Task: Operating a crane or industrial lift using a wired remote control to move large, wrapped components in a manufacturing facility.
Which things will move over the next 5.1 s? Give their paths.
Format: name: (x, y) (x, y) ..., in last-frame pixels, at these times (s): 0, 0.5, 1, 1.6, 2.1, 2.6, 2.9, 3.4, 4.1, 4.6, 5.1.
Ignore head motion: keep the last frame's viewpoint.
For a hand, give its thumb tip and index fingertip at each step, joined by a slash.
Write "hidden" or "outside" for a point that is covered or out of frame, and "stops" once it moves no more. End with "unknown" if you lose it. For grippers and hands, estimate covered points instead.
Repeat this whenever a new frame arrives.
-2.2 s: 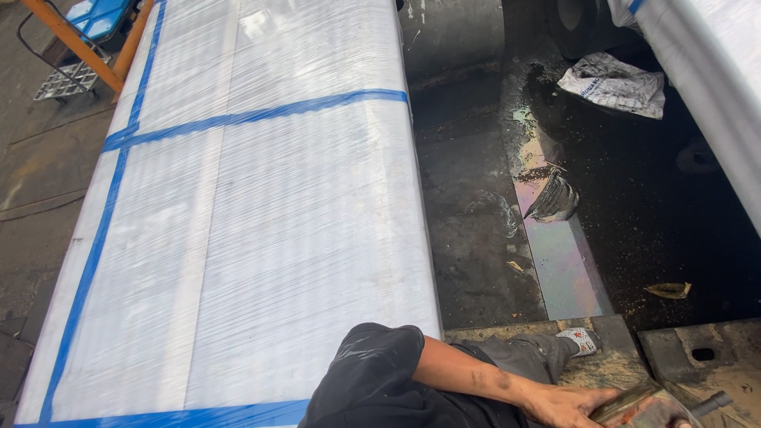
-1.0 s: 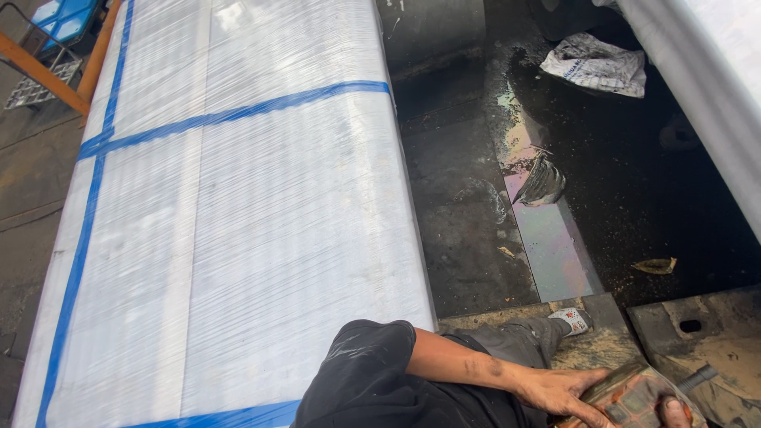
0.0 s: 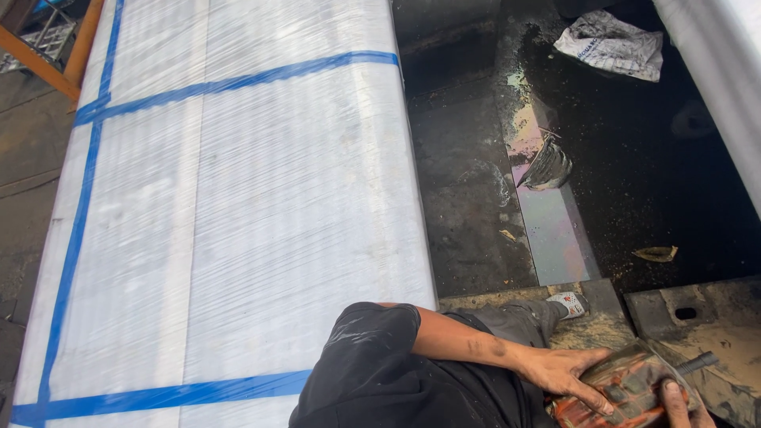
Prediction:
orange remote control with antenna: (618, 389) (620, 396) (621, 397) (621, 400) (618, 400) (610, 400) (596, 399) (604, 401) (610, 402) (606, 402) (602, 402)
left hand: (602, 404)/(612, 381) (604, 407)/(614, 382) (603, 404)/(616, 385) (602, 407)/(618, 385) (602, 408)/(616, 385) (598, 414)/(612, 381) (597, 408)/(608, 360) (594, 406)/(602, 366) (599, 408)/(605, 379) (597, 409)/(603, 381) (594, 410)/(598, 381)
right hand: (669, 380)/(673, 374) (672, 386)/(671, 375) (669, 388)/(670, 384) (667, 389)/(668, 387) (667, 390)/(669, 387) (660, 389)/(652, 381) (646, 381)/(641, 381) (652, 385)/(646, 380) (661, 388)/(657, 380) (656, 387)/(657, 377) (652, 389)/(661, 381)

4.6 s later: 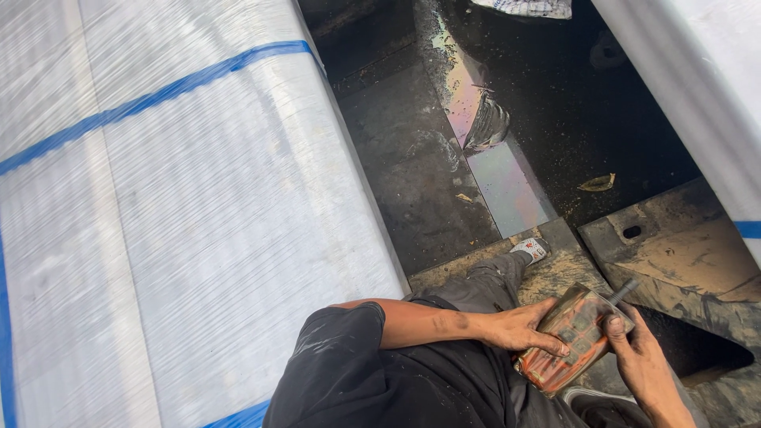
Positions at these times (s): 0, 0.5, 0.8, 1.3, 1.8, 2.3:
right hand: (611, 316)/(612, 303) (608, 317)/(616, 305) (607, 318)/(617, 305) (610, 321)/(630, 308) (612, 317)/(629, 305) (617, 315)/(624, 302)

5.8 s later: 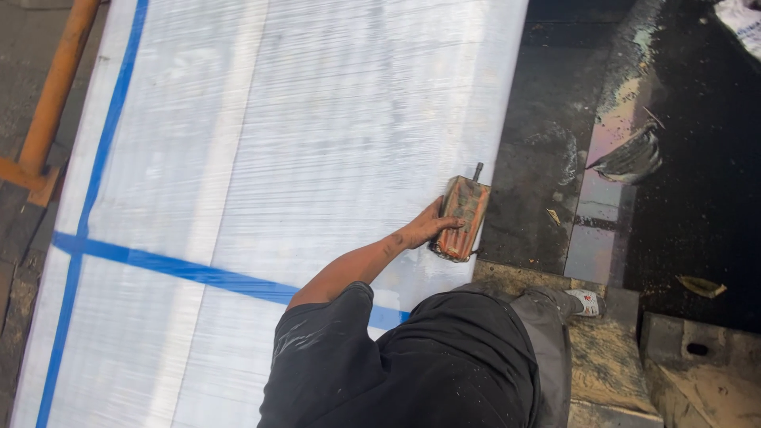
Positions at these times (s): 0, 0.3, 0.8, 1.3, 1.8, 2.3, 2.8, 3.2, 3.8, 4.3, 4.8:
orange remote control with antenna: (460, 219) (458, 217) (457, 219) (455, 219) (458, 218) (600, 317) outside outside outside outside outside
left hand: (461, 220)/(453, 198) (458, 220)/(456, 200) (460, 221)/(455, 201) (458, 220)/(455, 199) (460, 219)/(458, 202) (597, 325)/(598, 288) outside (550, 387)/(556, 368) outside/(696, 427) outside outside/(614, 406)

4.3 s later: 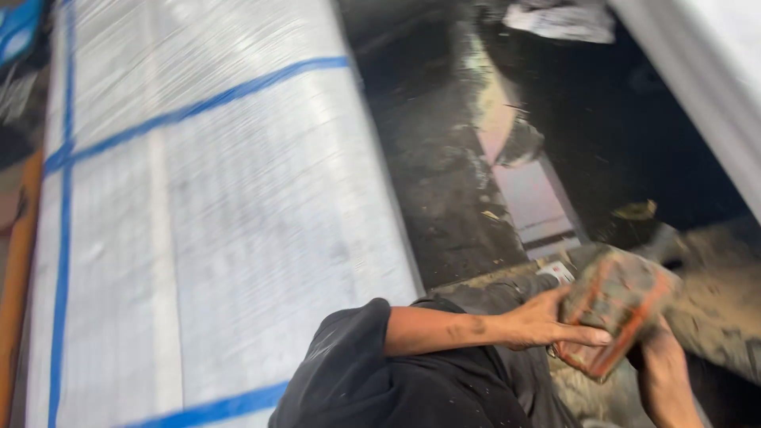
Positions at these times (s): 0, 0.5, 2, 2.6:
orange remote control with antenna: (615, 311) (569, 317) (538, 286) (559, 296)
left hand: (597, 331)/(591, 290) (556, 324)/(561, 309) (526, 301)/(525, 261) (554, 313)/(542, 269)
right hand: (649, 336)/(634, 304) (659, 311)/(635, 294) (590, 288)/(555, 280) (572, 287)/(562, 276)

